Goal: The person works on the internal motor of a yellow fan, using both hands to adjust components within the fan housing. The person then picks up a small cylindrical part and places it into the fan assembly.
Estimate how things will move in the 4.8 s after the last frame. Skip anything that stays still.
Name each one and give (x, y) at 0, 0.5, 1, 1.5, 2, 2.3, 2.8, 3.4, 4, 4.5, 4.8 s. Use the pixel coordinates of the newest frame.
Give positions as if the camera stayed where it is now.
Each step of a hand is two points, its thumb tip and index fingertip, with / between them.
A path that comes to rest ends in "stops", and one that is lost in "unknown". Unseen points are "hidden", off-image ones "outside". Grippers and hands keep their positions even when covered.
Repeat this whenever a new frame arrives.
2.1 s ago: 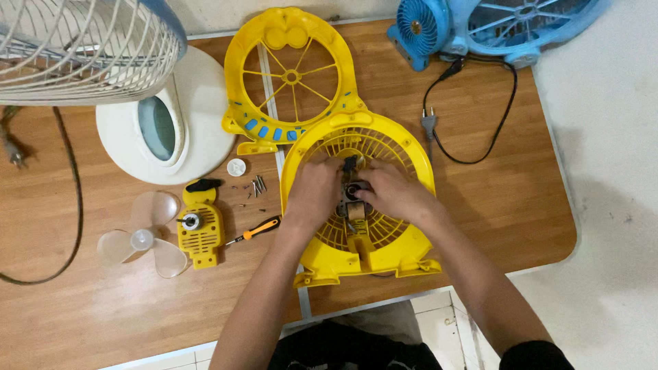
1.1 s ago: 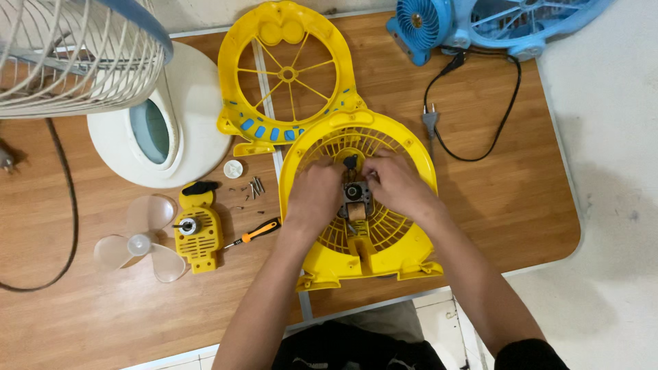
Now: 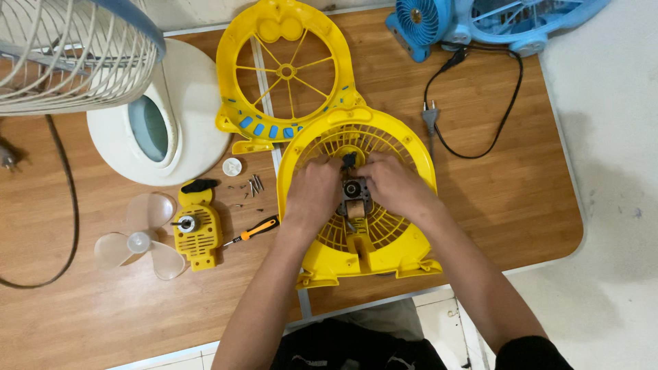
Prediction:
left hand: (332, 179)/(336, 170) (335, 176)/(334, 173) (331, 166)/(340, 149) (333, 164)/(339, 143) (331, 166)/(337, 148) (332, 166)/(336, 147) (334, 165)/(336, 149) (336, 165)/(334, 154) (332, 170)/(335, 154) (336, 166)/(338, 158) (337, 167)/(336, 159)
right hand: (370, 179)/(355, 176) (369, 175)/(353, 171) (358, 162)/(358, 156) (347, 165)/(355, 152) (346, 163)/(354, 163) (343, 164)/(355, 165) (344, 163)/(356, 163) (345, 161)/(355, 161) (349, 166)/(355, 156) (347, 174)/(353, 162) (346, 169)/(346, 160)

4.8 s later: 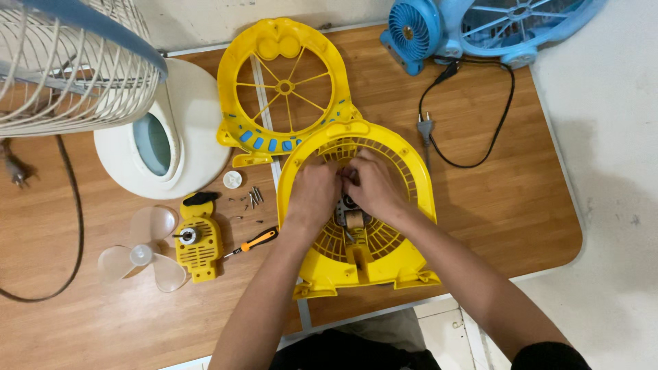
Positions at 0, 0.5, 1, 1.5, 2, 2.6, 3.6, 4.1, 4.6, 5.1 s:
right hand: (345, 181)/(345, 172) (347, 183)/(347, 174) (347, 186)/(345, 175) (348, 182)/(349, 174) (347, 180)/(349, 171) (351, 181)/(351, 173) (356, 184)/(355, 176) (355, 181)/(354, 174) (357, 182)/(348, 176) (357, 181)/(359, 178)

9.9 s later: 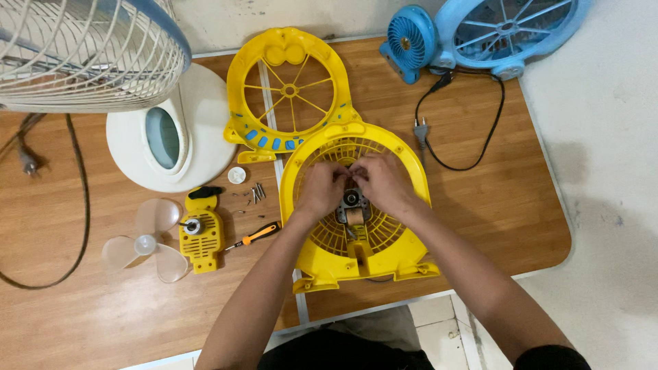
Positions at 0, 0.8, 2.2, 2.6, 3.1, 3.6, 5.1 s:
right hand: (357, 177)/(355, 170) (353, 179)/(353, 172) (360, 174)/(367, 182) (354, 175)/(361, 183) (363, 181)/(359, 178) (359, 174)/(359, 183) (358, 176)/(357, 169)

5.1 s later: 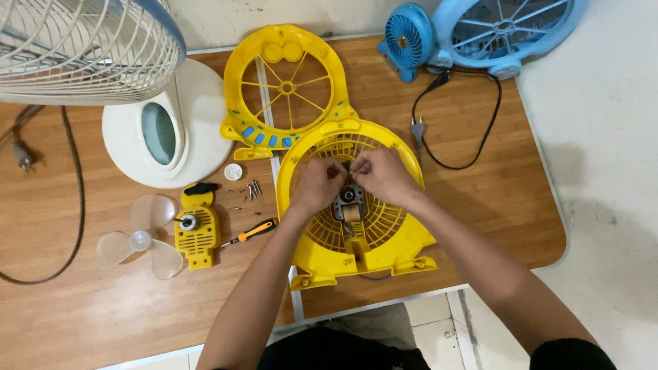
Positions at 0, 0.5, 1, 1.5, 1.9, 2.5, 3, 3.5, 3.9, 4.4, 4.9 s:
right hand: (356, 175)/(355, 169) (355, 180)/(351, 172) (357, 173)/(356, 170) (352, 174)/(354, 182) (350, 177)/(353, 176) (359, 177)/(358, 173) (352, 178)/(353, 176) (354, 185)/(348, 179) (356, 176)/(357, 183) (350, 176)/(352, 182) (358, 183)/(356, 177)

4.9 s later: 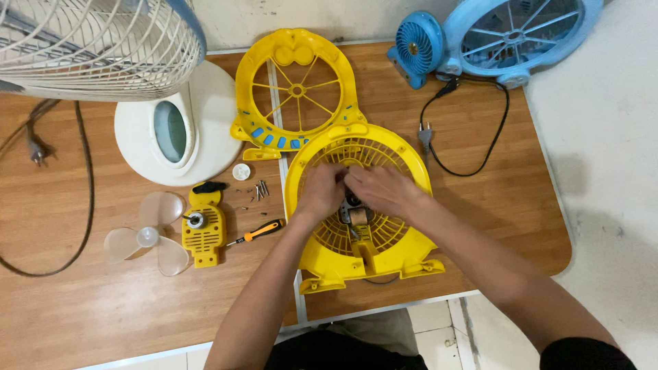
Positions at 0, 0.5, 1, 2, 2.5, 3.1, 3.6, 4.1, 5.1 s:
right hand: (363, 187)/(361, 181) (360, 180)/(362, 186) (354, 178)/(355, 186) (359, 183)/(360, 184) (363, 182)/(362, 176) (356, 177)/(354, 183) (352, 179)/(353, 185) (358, 186)/(356, 179) (350, 186)/(347, 183)

